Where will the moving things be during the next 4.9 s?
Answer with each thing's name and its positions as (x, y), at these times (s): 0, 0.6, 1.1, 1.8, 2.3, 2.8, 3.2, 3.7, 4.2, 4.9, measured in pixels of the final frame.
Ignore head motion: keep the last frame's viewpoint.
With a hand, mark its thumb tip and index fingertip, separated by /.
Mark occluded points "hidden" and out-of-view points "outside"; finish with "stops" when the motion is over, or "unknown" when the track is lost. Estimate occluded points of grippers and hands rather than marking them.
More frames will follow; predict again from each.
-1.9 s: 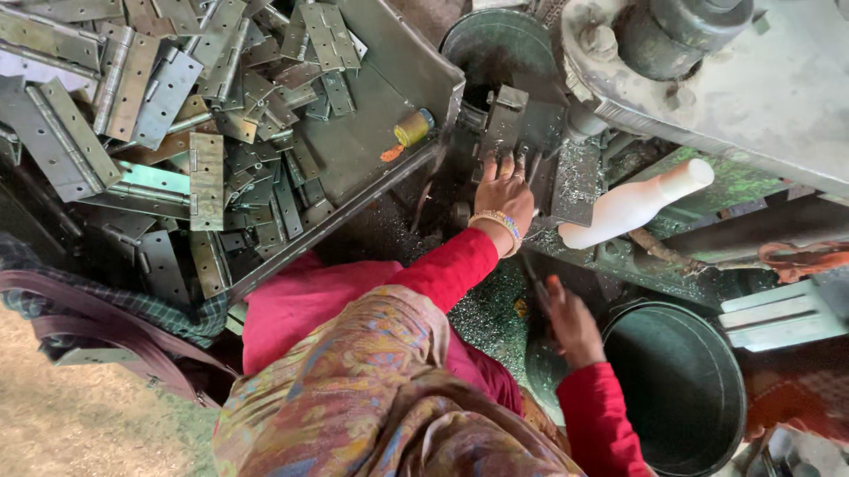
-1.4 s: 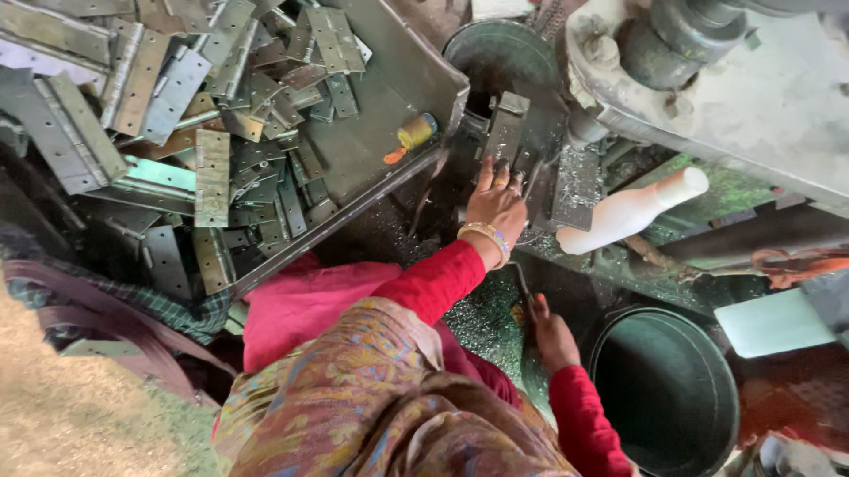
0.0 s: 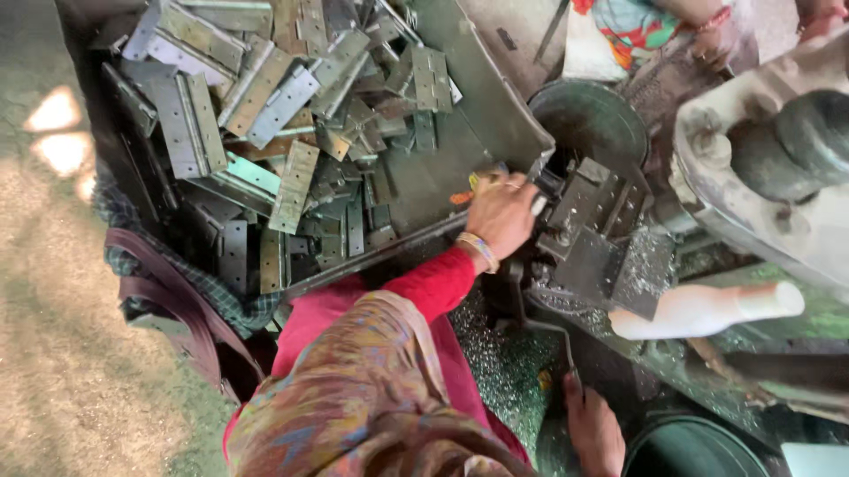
bent metal lever handle: (572, 363) (571, 374) (574, 355) (562, 370) (565, 354) (580, 360) (581, 364) (592, 367) (561, 367) (575, 362)
steel hinge: (431, 80) (437, 95) (528, 226) (597, 255) (603, 229) (617, 210) (614, 217) (618, 256) (599, 246) (604, 233)
left hand: (526, 210)/(531, 191) (444, 136)/(438, 115) (505, 222)/(509, 203) (568, 275)/(564, 271) (585, 264)/(576, 262) (585, 251)/(582, 244) (584, 264)/(582, 241) (603, 272)/(599, 269) (573, 275)/(574, 254) (584, 271)/(577, 252)
right hand: (573, 383)/(575, 398) (560, 391)/(572, 402) (564, 375)/(589, 379) (563, 384)/(572, 391) (575, 371)/(574, 382) (589, 369)/(582, 391) (611, 364)/(615, 364) (638, 349)/(634, 347) (577, 368)/(578, 389) (594, 363)/(582, 394)

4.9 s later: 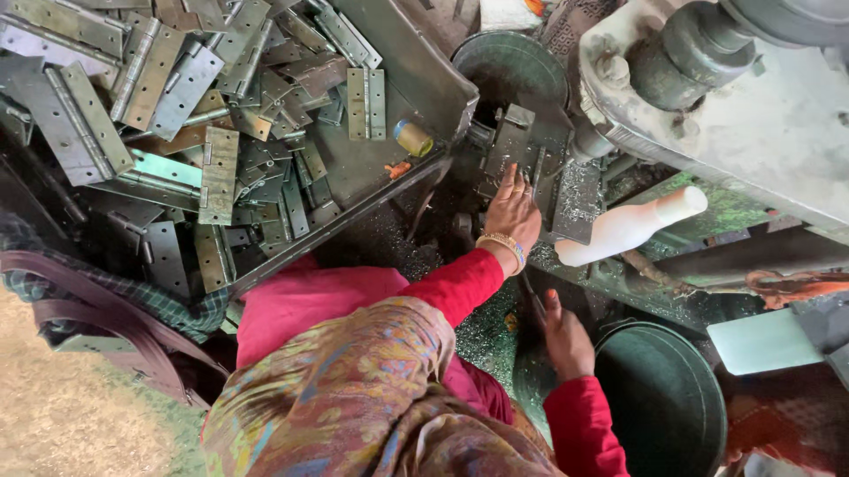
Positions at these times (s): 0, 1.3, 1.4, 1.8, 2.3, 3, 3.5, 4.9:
bent metal lever handle: (533, 299) (529, 303) (534, 304) (528, 310) (532, 316) (537, 290) (537, 301) (549, 310)
steel hinge: (537, 172) (548, 151) stops
steel hinge: (366, 103) (366, 103) (366, 103) (366, 91) (546, 267) hidden hidden hidden
steel hinge: hidden hidden hidden hidden (321, 78) (323, 80) (343, 131) (325, 165)
left hand: (527, 214)/(519, 197) (532, 179)/(532, 166) (492, 162)/(493, 147) (362, 86)/(354, 74) (517, 193)/(527, 190) (354, 103)/(346, 76) (339, 124)/(337, 127) (293, 179)/(302, 158)
right hand: (549, 297)/(544, 327) (543, 312)/(528, 326) (542, 308)/(536, 329) (532, 319)/(536, 349) (526, 319)/(533, 317) (539, 299)/(544, 299) (550, 301)/(539, 306) (530, 428)/(564, 430)

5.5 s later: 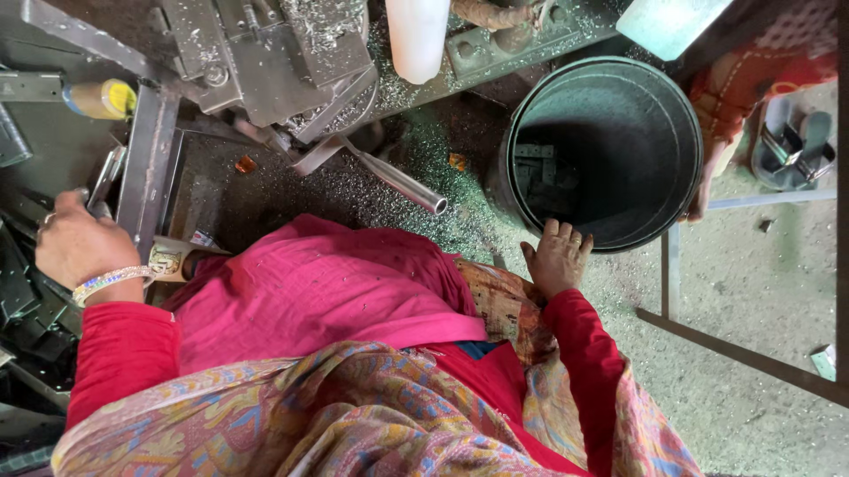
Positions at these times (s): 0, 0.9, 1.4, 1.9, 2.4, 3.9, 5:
bent metal lever handle: (401, 180) (401, 180) (401, 180) (387, 160) (413, 165) (393, 153) (381, 153)
black plastic bucket: (602, 155) (609, 154) (585, 170) stops
steel hinge: (106, 179) (288, 226) (291, 77) (300, 56) (293, 39) outside (296, 33)
left hand: (97, 211)/(70, 189) (288, 242)/(287, 231) (313, 94)/(279, 62) (355, 113)/(336, 100) (338, 81)/(321, 71) (313, 47)/(300, 14) (343, 77)/(333, 68)
right hand: (523, 243)/(551, 226) (536, 237)/(565, 220) (391, 179)/(403, 138) (398, 170)/(417, 143) (426, 174)/(452, 173) (429, 168)/(451, 149) (417, 156)/(444, 140)

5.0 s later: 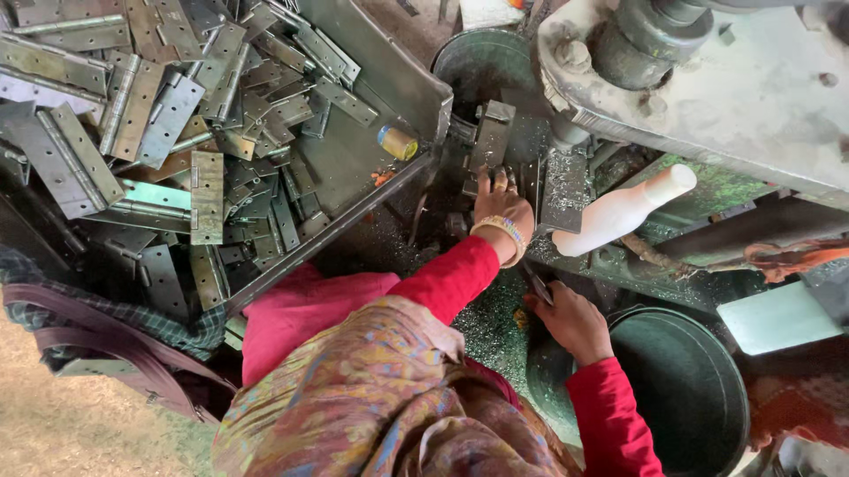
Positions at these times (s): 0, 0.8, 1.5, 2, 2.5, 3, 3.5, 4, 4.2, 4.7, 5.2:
bent metal lever handle: (536, 284) (530, 297) (528, 304) (529, 302) (551, 269) (551, 269) (551, 269) (548, 259) (538, 274) (526, 309) (540, 289)
steel hinge: (528, 186) (517, 179) (529, 149) (529, 135) (529, 141) (529, 141) (529, 141) (529, 141) (529, 141) (529, 141) hidden
steel hinge: (346, 102) (346, 102) (346, 102) (346, 102) (345, 93) (351, 143) (448, 258) (506, 176) (516, 205) (524, 188) (526, 158)
left hand: (518, 220)/(510, 210) (510, 215)/(508, 199) (520, 194)/(524, 169) (526, 177)/(526, 147) (374, 102)/(377, 91) (365, 148)/(366, 144) (449, 248)/(448, 234) (509, 196)/(508, 176) (511, 238)/(506, 215) (505, 215)/(505, 203) (514, 204)/(512, 196)
right hand: (529, 299)/(551, 301) (529, 313)/(542, 322) (529, 313)/(543, 324) (524, 323)/(538, 329) (580, 261)/(594, 254) (570, 246)/(582, 245) (448, 276)/(454, 245) (555, 261)/(565, 247) (553, 280)/(560, 293) (528, 323)/(540, 326) (528, 309)/(544, 318)

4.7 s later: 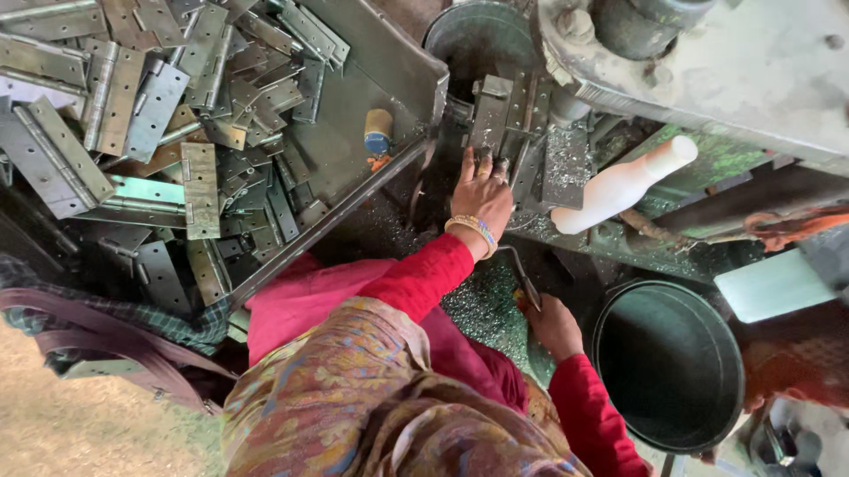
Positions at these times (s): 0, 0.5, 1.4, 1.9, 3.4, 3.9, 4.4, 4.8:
bent metal lever handle: (528, 288) (541, 267) (539, 269) (548, 275) (529, 280) (529, 275) (546, 250) (546, 250)
steel hinge: (523, 166) (524, 135) (528, 146) (533, 157) (528, 132) (530, 111) stops
steel hinge: (308, 90) (308, 90) (308, 90) (308, 90) (308, 90) (308, 90) (320, 76) (328, 124)
left hand: (505, 194)/(503, 182) (513, 183)/(510, 174) (510, 191)/(504, 157) (541, 186)/(532, 183) (515, 165)/(510, 149) (490, 149)/(488, 134) (340, 64)/(318, 44) (365, 96)/(355, 88)
right hand: (529, 301)/(541, 303) (529, 287)/(545, 295) (549, 267)/(565, 260) (546, 265)/(558, 257) (525, 294)/(535, 296) (542, 283)/(562, 274) (588, 242)/(596, 241) (587, 251)/(599, 243)

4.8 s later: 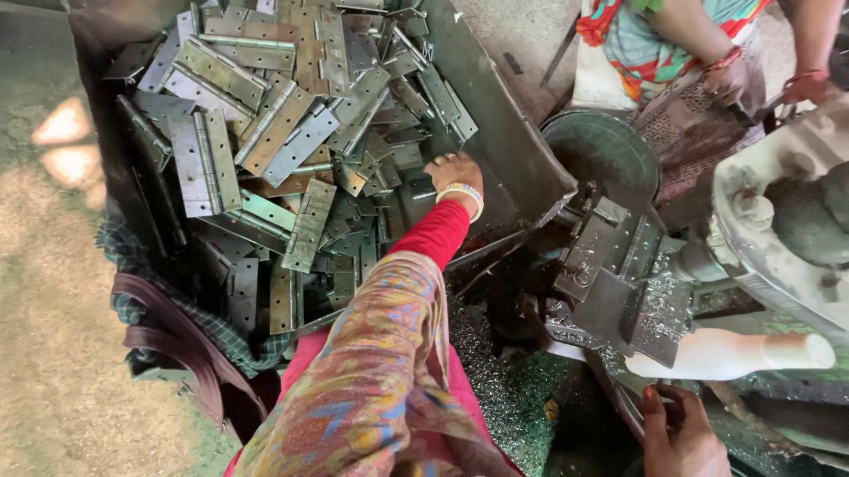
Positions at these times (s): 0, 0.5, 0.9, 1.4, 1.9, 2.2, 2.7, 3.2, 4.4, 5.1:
bent metal lever handle: (621, 403) (621, 403) (621, 403) (619, 384) (580, 403) (578, 411) (580, 411) (597, 406) (603, 396) (582, 418)
steel hinge: (427, 187) (484, 170) (499, 357) (607, 295) (613, 290) (613, 288) (622, 269) (630, 250) (608, 300) (621, 277)
left hand: (468, 170)/(460, 159) (478, 181)/(488, 161) (498, 328)/(495, 304) (589, 310)/(583, 297) (577, 316)/(576, 309) (576, 318)/(576, 304) (595, 302)/(589, 293) (590, 286)/(589, 276) (587, 329)/(576, 318) (601, 307)/(593, 301)
right hand: (651, 400)/(665, 395) (630, 362)/(648, 352) (490, 365)/(491, 340) (619, 383)/(628, 386) (570, 417)/(579, 430) (572, 413)/(580, 428) (573, 417)/(582, 430) (572, 421)/(577, 432) (589, 404)/(605, 418) (572, 421)/(585, 437)

